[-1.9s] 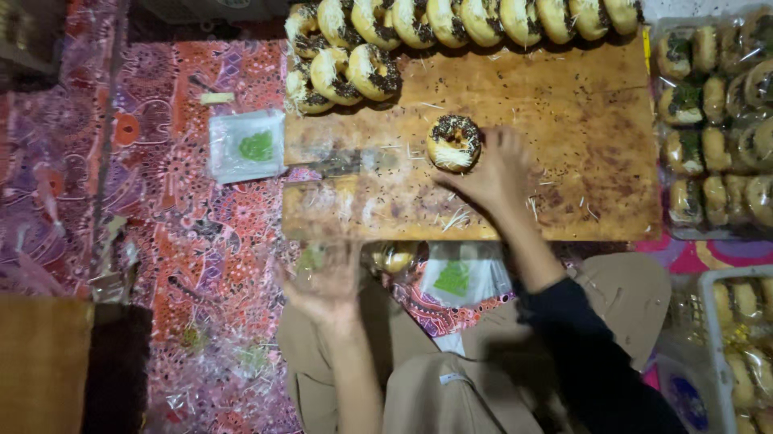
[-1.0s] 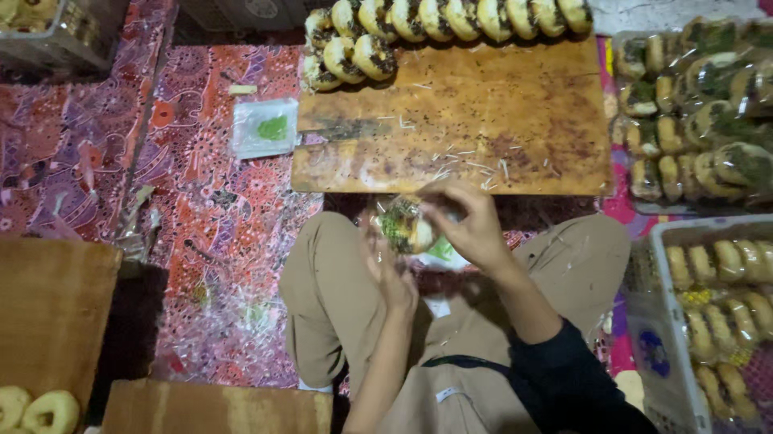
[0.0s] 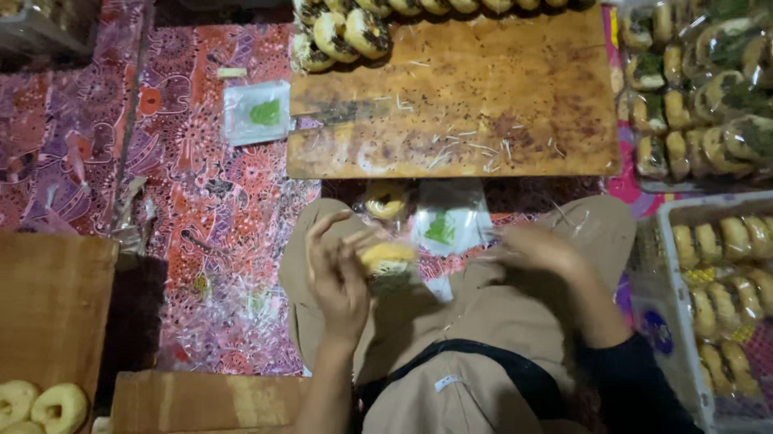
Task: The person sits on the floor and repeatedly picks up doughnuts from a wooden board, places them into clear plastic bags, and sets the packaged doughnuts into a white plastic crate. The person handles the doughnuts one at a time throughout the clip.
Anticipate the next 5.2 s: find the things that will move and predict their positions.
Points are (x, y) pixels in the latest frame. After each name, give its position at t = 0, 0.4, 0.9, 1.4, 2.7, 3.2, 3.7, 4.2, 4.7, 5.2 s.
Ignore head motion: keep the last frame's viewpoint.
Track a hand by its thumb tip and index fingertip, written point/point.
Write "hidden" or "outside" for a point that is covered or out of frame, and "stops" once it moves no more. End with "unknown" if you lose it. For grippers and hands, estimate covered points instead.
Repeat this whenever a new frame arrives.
chocolate and cheese doughnut: (386, 259) (358, 241) (382, 199) stops
chocolate and cheese doughnut: (367, 34) (367, 34) (367, 34) (367, 34) (379, 187) (356, 186) (463, 261) (416, 223) (401, 252) (375, 268)
clear plastic bag with green logo: (386, 262) (358, 243) (382, 202) stops
clear plastic bag with green logo: hidden hidden (435, 233) (434, 203) (346, 191) (351, 184) (455, 256) (418, 220) (397, 252) (377, 268)
left hand: (347, 238)/(350, 232) (334, 241)/(331, 246) (365, 199)/(355, 189) (449, 212)/(429, 182) (315, 203)/(339, 162) (352, 201)/(359, 179) (420, 229)/(413, 222) (410, 248)/(408, 234) (402, 282)/(399, 279) (344, 239)/(340, 233)
right hand: (489, 246)/(486, 220) (392, 238)/(389, 242) (444, 216)/(448, 208) (430, 226)/(430, 183) (402, 221)/(410, 178) (396, 214)/(382, 169) (456, 213)/(430, 193) (472, 229)/(467, 213) (425, 282)/(420, 263) (504, 247)/(497, 225)

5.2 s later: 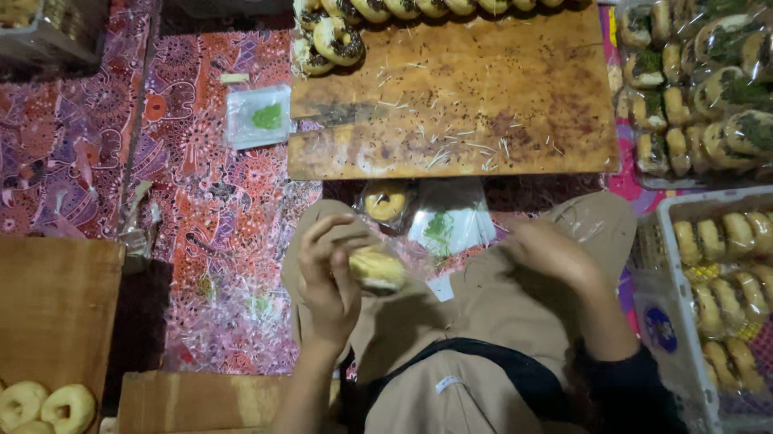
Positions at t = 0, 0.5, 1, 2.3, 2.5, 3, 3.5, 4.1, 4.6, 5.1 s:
chocolate and cheese doughnut: (385, 203) (385, 203) hidden (403, 307) (516, 294) outside hidden hidden hidden hidden
chocolate and cheese doughnut: (377, 268) (355, 227) (393, 198) (423, 322) (549, 312) outside hidden hidden hidden hidden
bagged doughnut: hidden hidden hidden (387, 290) (495, 274) outside hidden hidden hidden hidden
bagged doughnut: hidden hidden hidden (389, 267) (502, 253) outside hidden hidden hidden hidden
clear plastic bag with green logo: (385, 204) (385, 204) hidden (402, 307) (513, 294) outside hidden hidden hidden hidden
clear plastic bag with green logo: (379, 268) (358, 234) (394, 206) (403, 331) (499, 317) outside hidden hidden hidden hidden
clear plastic bag with green logo: hidden hidden hidden hidden hidden hidden hidden hidden (436, 250) (313, 197)
left hand: (346, 239)/(342, 233) (326, 236)/(324, 237) (381, 195)/(370, 195) (394, 346)/(376, 277) (466, 338)/(451, 259) (499, 286)/(490, 245) (442, 265)/(432, 245) (390, 263)/(386, 253) (443, 242)/(438, 235) (290, 193)/(299, 184)
right hand: (506, 247)/(499, 225) (390, 236)/(389, 237) (397, 207)/(410, 206) (408, 351)/(390, 294) (505, 341)/(513, 272) (770, 374)/outside (702, 279)/(716, 269) (437, 245)/(431, 233) (453, 265)/(448, 257) (356, 133)/(366, 110)

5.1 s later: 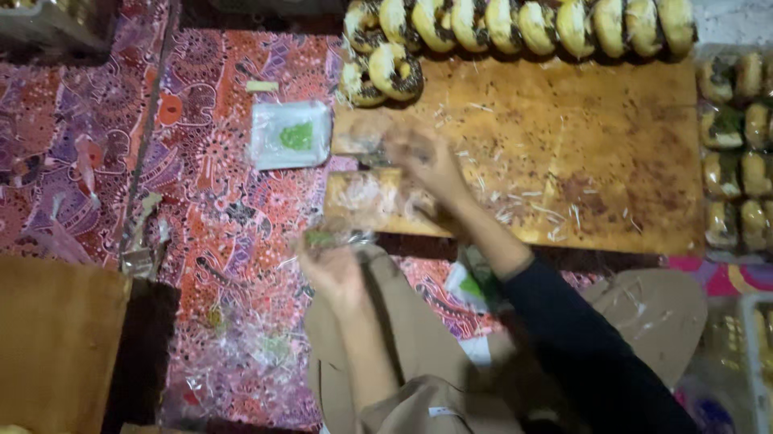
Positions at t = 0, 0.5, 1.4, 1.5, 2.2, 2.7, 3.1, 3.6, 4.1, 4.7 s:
chocolate and cheese doughnut: (395, 71) (438, 138) (413, 277) (442, 287) (560, 414) (536, 416) (463, 403) (401, 349) (394, 289) (404, 271)
clear plastic bag with green logo: (331, 239) (291, 268) (406, 281) (443, 297) outside outside (473, 420) (406, 355) (397, 296) (406, 274)
left hand: (306, 233)/(315, 222) (251, 286)/(274, 255) (374, 268)/(388, 232) (408, 285)/(399, 254) (531, 433)/outside (513, 429)/outside (420, 350)/(422, 336) (359, 318)/(362, 317) (369, 305)/(366, 308) (424, 246)/(412, 242)
right hand: (387, 170)/(399, 141) (455, 169)/(461, 100) (448, 313)/(451, 268) (473, 307)/(472, 285) (544, 403)/(551, 397) outside/(523, 425) (560, 317)/(555, 286) (432, 325)/(437, 319) (424, 296)/(426, 304) (477, 250)/(475, 232)

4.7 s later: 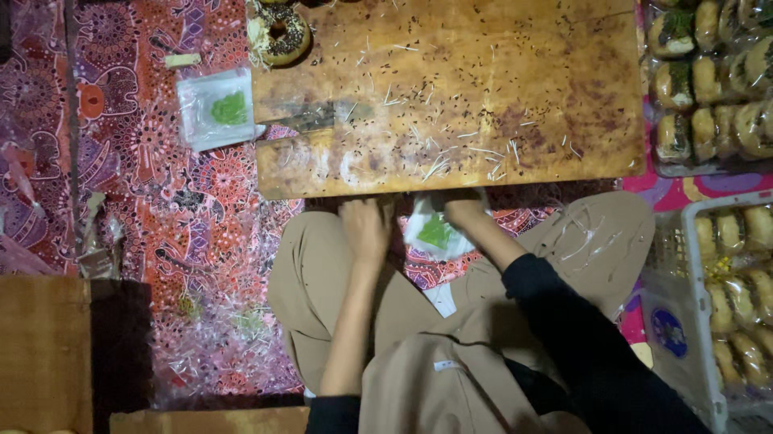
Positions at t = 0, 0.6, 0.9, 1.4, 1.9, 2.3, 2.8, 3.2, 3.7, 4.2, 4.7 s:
chocolate and cheese doughnut: (360, 240) (370, 222) (374, 214) (374, 214) (374, 214) (374, 214) (374, 214) (374, 214) (374, 214) hidden hidden
chocolate and cheese doughnut: (279, 35) (279, 35) (276, 37) (410, 93) (385, 246) (372, 286) outside outside (357, 258) (382, 223) (372, 212)
clear plastic bag with green logo: (362, 243) (370, 223) (374, 214) (374, 214) (374, 214) (374, 214) (374, 214) (374, 214) (374, 214) hidden hidden
clear plastic bag with green logo: (436, 230) (340, 227) (272, 251) (261, 283) (314, 231) (362, 290) outside outside (360, 263) (382, 224) (372, 212)
clear plastic bag with green logo: hidden hidden hidden hidden hidden hidden hidden hidden hidden (434, 234) (512, 198)
left hand: (386, 210)/(373, 208) (306, 228)/(308, 199) (241, 257)/(245, 250) (225, 289)/(230, 280) (283, 232)/(298, 211) (367, 256)/(335, 215) (451, 352)/(444, 348) (428, 373)/(428, 363) (331, 266)/(329, 268) (359, 212)/(348, 202) (526, 250)/(535, 223)
right hand: (442, 206)/(439, 188) (364, 281)/(338, 225) (272, 70)/outside (424, 144)/(445, 67) (402, 260)/(415, 194) (419, 283)/(408, 241) (503, 368)/(486, 340) (540, 256)/(550, 235) (399, 244)/(397, 249) (440, 218)/(451, 202) (490, 249)/(488, 210)

